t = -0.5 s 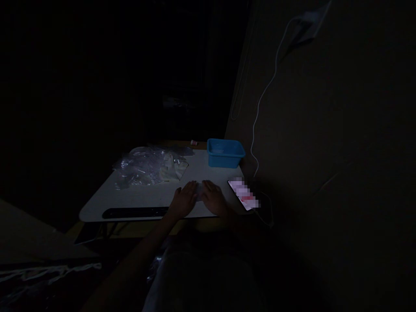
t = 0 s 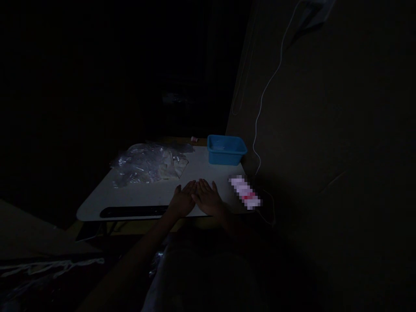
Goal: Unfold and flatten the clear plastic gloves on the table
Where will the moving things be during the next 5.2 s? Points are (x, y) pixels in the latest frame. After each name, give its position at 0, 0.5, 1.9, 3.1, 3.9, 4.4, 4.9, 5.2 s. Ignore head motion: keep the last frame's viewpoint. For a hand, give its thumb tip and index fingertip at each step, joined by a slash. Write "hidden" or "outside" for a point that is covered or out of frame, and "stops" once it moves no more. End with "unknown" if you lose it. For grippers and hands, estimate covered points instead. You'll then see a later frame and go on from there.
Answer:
folded clear plastic glove: hidden hidden (198, 187) (196, 188) hidden hidden (217, 146) hidden
left hand: (195, 197)/(199, 185) (195, 197)/(198, 186) (195, 192)/(195, 183) (186, 183)/(188, 188) (208, 142)/(205, 146) (208, 145)/(208, 146) (199, 148)/(202, 148) (187, 167)/(187, 166)
right hand: (192, 195)/(196, 183) (192, 195)/(195, 184) (203, 190)/(204, 193) (206, 184)/(207, 188) unknown

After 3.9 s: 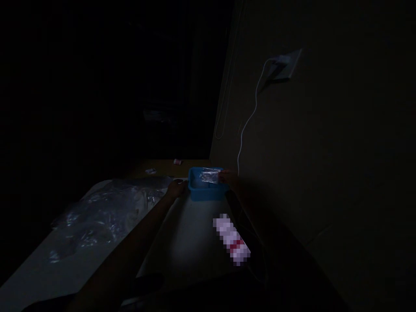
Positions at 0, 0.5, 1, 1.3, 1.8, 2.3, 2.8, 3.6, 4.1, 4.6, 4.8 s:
clear plastic glove: hidden hidden hidden hidden hidden (148, 203) (172, 203) (184, 231) (192, 233) (186, 232) (188, 235)
left hand: (189, 180)/(187, 183) (190, 181)/(190, 181) (178, 188)/(183, 186) (163, 216)/(164, 212) (151, 237)/(151, 229) (149, 236)/(150, 233) (147, 239)/(146, 235) (150, 245)/(154, 235) (183, 250)/(178, 251) (179, 264)/(180, 252) (190, 260)/(185, 263)

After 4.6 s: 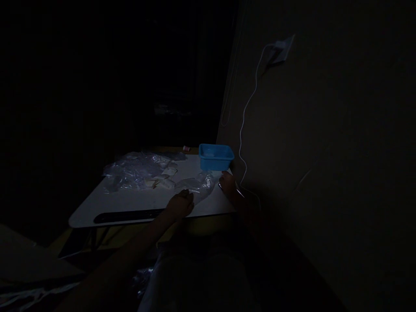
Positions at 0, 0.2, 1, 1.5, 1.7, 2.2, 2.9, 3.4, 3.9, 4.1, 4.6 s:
clear plastic glove: (198, 185) (200, 186) (198, 187) (196, 188) (196, 187) (193, 187) (198, 188) (191, 187) (189, 187) stops
left hand: (193, 203)/(193, 198) (202, 198)/(198, 204) (197, 202)/(195, 200) (190, 199)/(185, 191) (192, 196)/(191, 195) (173, 185)/(172, 188) (199, 199)/(195, 188) (199, 202)/(195, 191) stops
right hand: (223, 178)/(219, 172) (219, 185)/(214, 182) (205, 200)/(203, 196) (201, 204)/(199, 195) (201, 204)/(199, 196) (201, 205)/(199, 196) (202, 202)/(205, 191) (200, 195)/(199, 187) (194, 191)/(191, 187) (194, 187)/(191, 182) (192, 177)/(192, 174)

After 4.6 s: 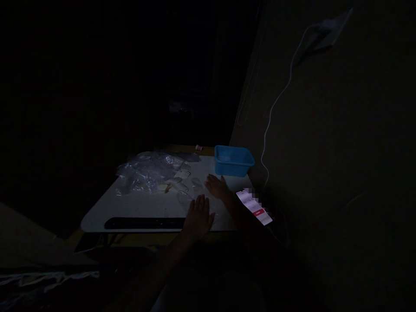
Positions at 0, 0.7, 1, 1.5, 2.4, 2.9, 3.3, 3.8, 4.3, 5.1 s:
clear plastic glove: (201, 192) (208, 194) (208, 196) (205, 197) (208, 195) stops
right hand: (206, 183)/(206, 178) (212, 212)/(209, 201) (215, 204)/(214, 194) (215, 202)/(212, 191) (212, 207)/(209, 197) stops

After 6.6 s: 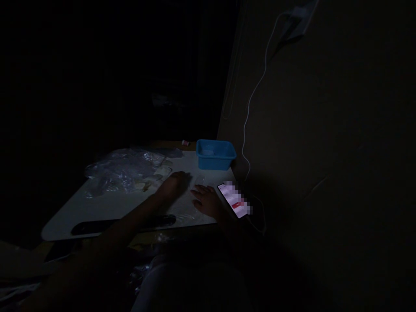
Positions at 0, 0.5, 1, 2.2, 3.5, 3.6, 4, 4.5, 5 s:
left hand: (185, 184)/(190, 177) (190, 211)/(190, 198) (189, 213)/(189, 198) (188, 214)/(188, 200) (161, 202)/(164, 198) (162, 203)/(164, 198) (159, 202)/(160, 199) (166, 208)/(162, 198) (163, 205)/(159, 196)
right hand: (193, 202)/(190, 192) (203, 195)/(199, 184) (208, 194)/(205, 178) (204, 198)/(196, 185) (208, 193)/(207, 184) (209, 194)/(208, 184) (207, 194)/(204, 185) (204, 195)/(207, 184) (201, 194)/(202, 184)

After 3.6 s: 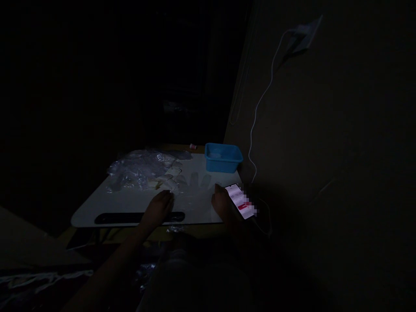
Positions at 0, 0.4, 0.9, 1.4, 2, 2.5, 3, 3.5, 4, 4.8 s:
left hand: (172, 200)/(174, 196) (170, 199)/(171, 196) (176, 205)/(173, 196) (174, 202)/(170, 194) (174, 202)/(173, 194) (176, 205)/(173, 193) (175, 205)/(175, 193) (178, 207)/(175, 193) (173, 203)/(173, 192) (173, 201)/(173, 189)
right hand: (216, 194)/(215, 185) (214, 195)/(212, 186) (212, 195)/(214, 185) (209, 194)/(210, 185) (210, 196)/(207, 186) (211, 196)/(206, 186) (210, 196)/(207, 186) (211, 193)/(209, 185) (210, 194)/(210, 185) (184, 218)/(178, 208)

